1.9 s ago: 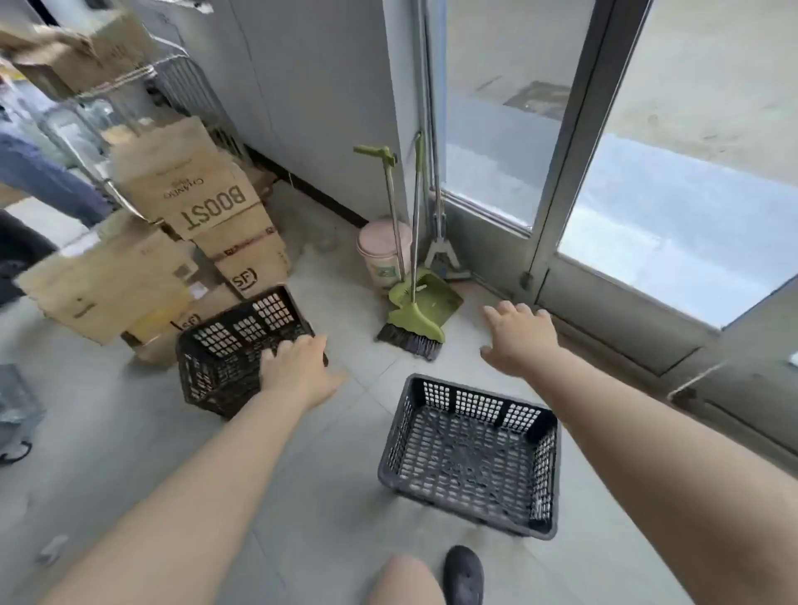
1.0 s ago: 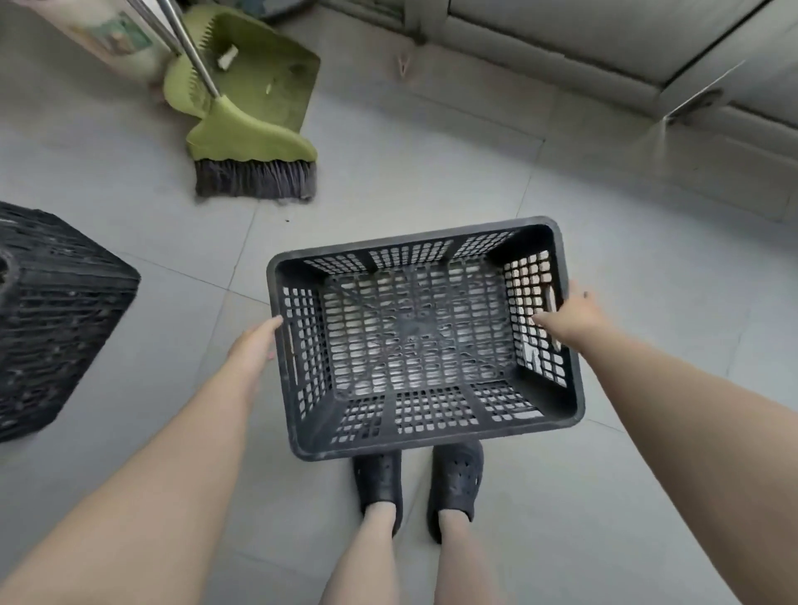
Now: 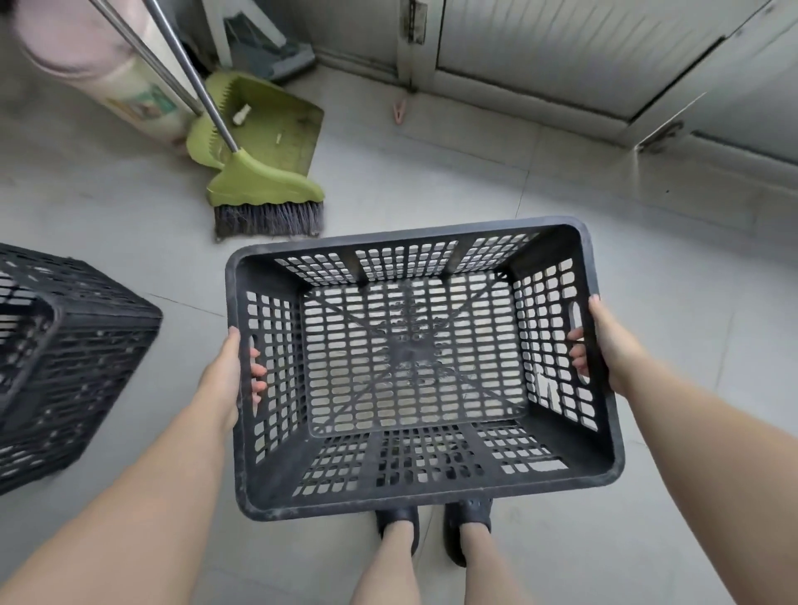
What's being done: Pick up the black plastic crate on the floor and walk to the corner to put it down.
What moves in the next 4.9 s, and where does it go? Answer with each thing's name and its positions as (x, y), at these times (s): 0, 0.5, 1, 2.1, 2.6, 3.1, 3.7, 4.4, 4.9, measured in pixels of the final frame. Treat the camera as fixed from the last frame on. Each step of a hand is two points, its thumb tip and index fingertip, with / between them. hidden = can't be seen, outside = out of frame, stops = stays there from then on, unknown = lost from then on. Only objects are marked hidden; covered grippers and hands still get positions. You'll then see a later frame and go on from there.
black plastic crate: (421, 365) (568, 474) hidden hidden hidden hidden hidden outside outside
left hand: (233, 323)/(261, 351) outside/(49, 245) unknown
right hand: (590, 295)/(574, 339) outside unknown

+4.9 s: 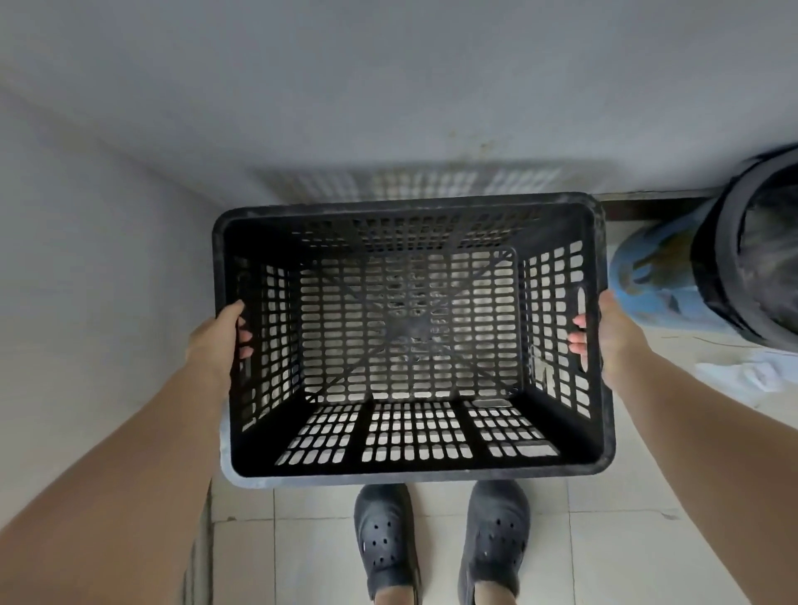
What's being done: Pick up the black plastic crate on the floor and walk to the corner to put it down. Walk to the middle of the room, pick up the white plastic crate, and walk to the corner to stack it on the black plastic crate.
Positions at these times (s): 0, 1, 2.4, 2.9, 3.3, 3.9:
left hand: (240, 302)/(249, 322) (220, 225)/(214, 185) unknown
right hand: (603, 289)/(570, 322) (626, 232)/(633, 205) unknown

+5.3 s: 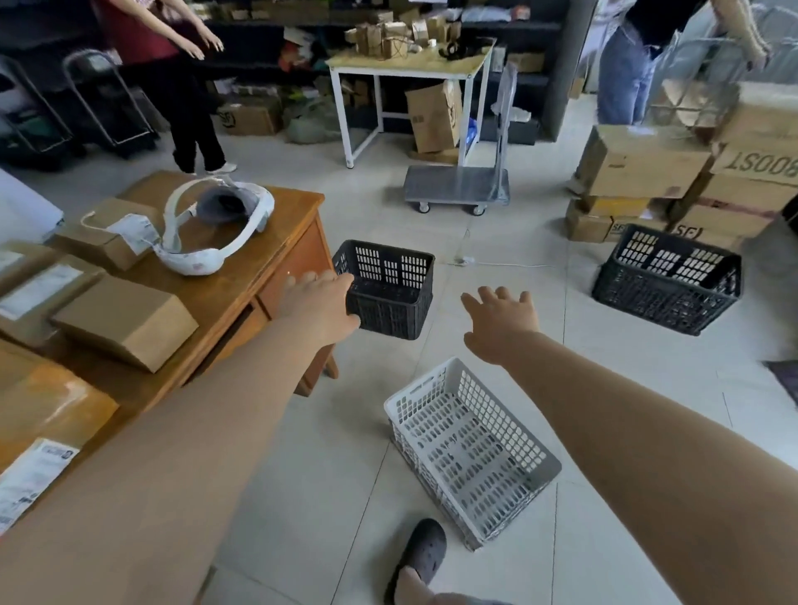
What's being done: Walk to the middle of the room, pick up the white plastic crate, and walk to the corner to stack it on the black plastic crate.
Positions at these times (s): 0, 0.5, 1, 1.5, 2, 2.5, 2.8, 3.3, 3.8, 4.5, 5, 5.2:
white plastic crate: (471, 449) (471, 449) (471, 449) (467, 458) (461, 456) (456, 455) (465, 444) (519, 471) (630, 529) outside outside outside
left hand: (357, 308)/(350, 268) (407, 278)/(405, 260) (428, 357)/(427, 347) (423, 393)/(415, 377) (427, 371)/(421, 388) (422, 361)/(413, 381) (432, 332)/(420, 353) (496, 304)/(477, 331) (609, 331)/(585, 362) outside outside outside
right hand: (466, 326)/(464, 291) (496, 323)/(513, 305) (509, 432)/(529, 430) (508, 490)/(538, 508) (545, 495)/(520, 500) (567, 498)/(540, 508) (599, 505)/(561, 516) outside outside outside unknown

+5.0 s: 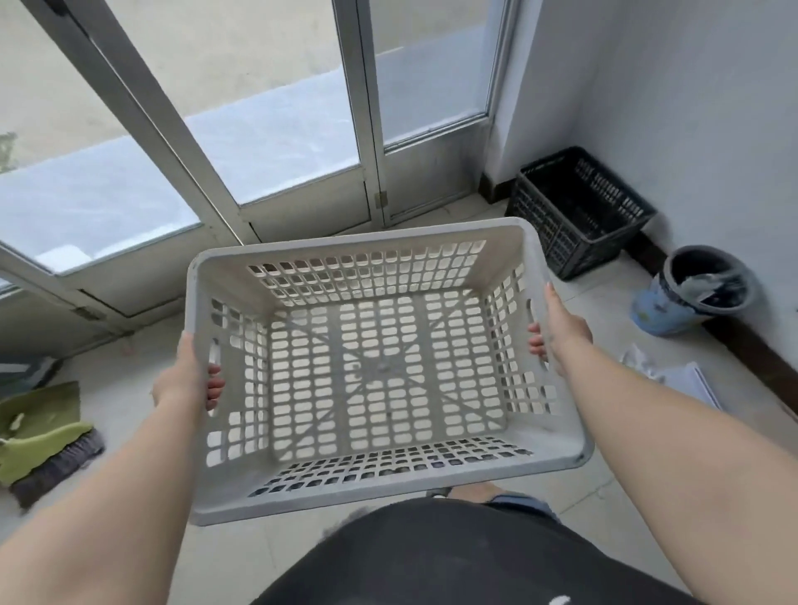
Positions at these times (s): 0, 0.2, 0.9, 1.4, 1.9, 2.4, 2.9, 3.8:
white plastic crate: (384, 369) (404, 339) (467, 270) (494, 239) (534, 223) (544, 231) (540, 247) (545, 254)
left hand: (191, 329)/(218, 367) (255, 261)/(269, 295) (390, 108)/(390, 130) (459, 51)/(455, 77) (524, 25)/(516, 49) (563, 37)/(557, 52) (567, 76)/(561, 86) (571, 102)/(565, 113)
right hand: (550, 280)/(532, 331) (579, 237)/(559, 285) (628, 149)/(600, 184) (665, 121)/(632, 150) (710, 94)/(674, 121) (709, 105)/(672, 121) (694, 143)/(664, 155) (684, 173)/(657, 181)

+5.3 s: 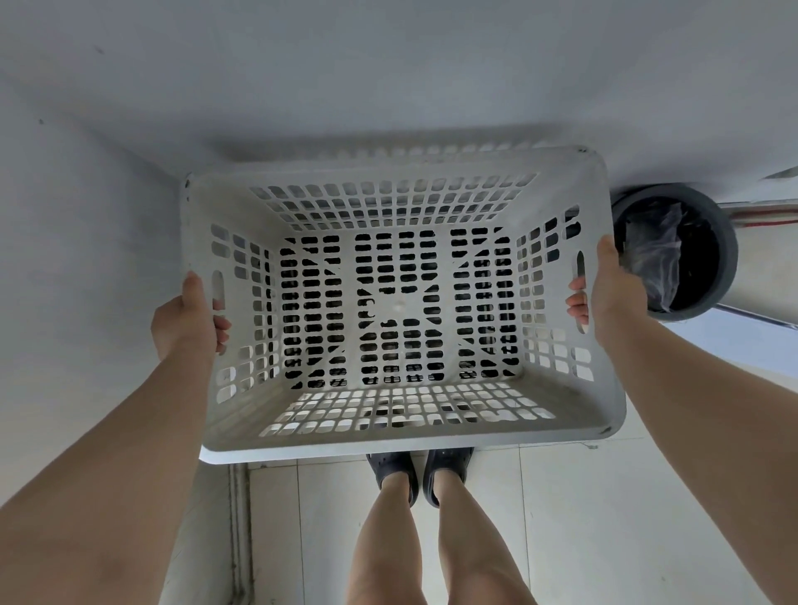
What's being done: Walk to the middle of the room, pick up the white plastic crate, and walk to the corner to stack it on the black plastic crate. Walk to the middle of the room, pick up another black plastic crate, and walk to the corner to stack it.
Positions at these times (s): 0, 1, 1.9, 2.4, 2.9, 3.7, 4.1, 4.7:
white plastic crate: (404, 307) (431, 270) (431, 270) hidden hidden hidden hidden hidden
left hand: (189, 279)/(224, 308) (209, 360)/(176, 340) unknown
right hand: (607, 236)/(573, 289) (589, 326)/(596, 328) unknown

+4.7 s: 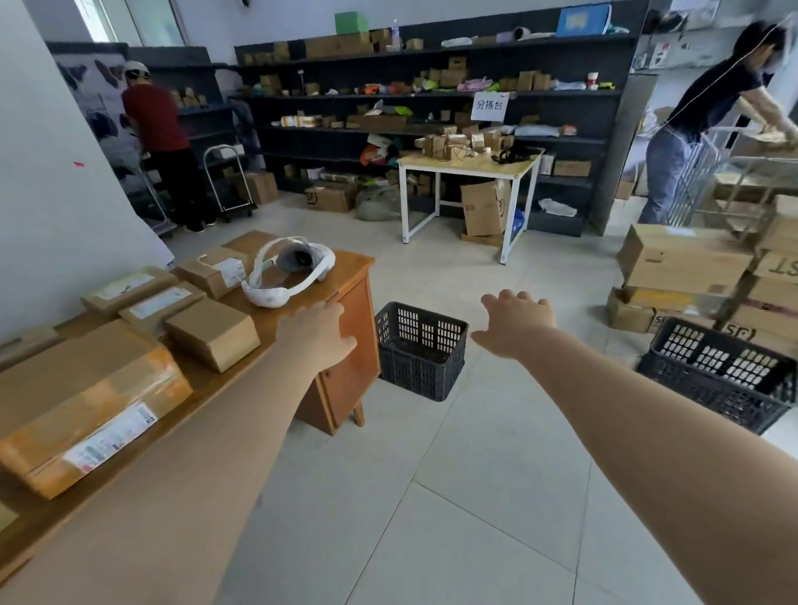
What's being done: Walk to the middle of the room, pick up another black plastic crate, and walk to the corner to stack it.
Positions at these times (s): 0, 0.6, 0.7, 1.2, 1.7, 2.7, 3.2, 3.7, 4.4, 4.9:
black plastic crate: (419, 349) (419, 349) (419, 349) (419, 349) (419, 349) (427, 353) (427, 355) (434, 333) (500, 263) (588, 279)
left hand: (354, 329)/(340, 304) (403, 265)/(396, 256) (405, 262)/(399, 258) (413, 259)/(408, 256) (413, 277)/(407, 278) (390, 322)/(381, 319) (385, 320)/(388, 331) (393, 294)/(395, 304) (462, 204)/(459, 217) (547, 210)/(540, 225)
right hand: (475, 329)/(486, 302) (474, 271)/(483, 263) (472, 269)/(481, 261) (467, 261)/(475, 259) (462, 285)/(468, 289) (470, 341)/(464, 347) (476, 337)/(469, 347) (492, 313)/(485, 321) (575, 249)/(562, 259) (685, 274)/(661, 289)

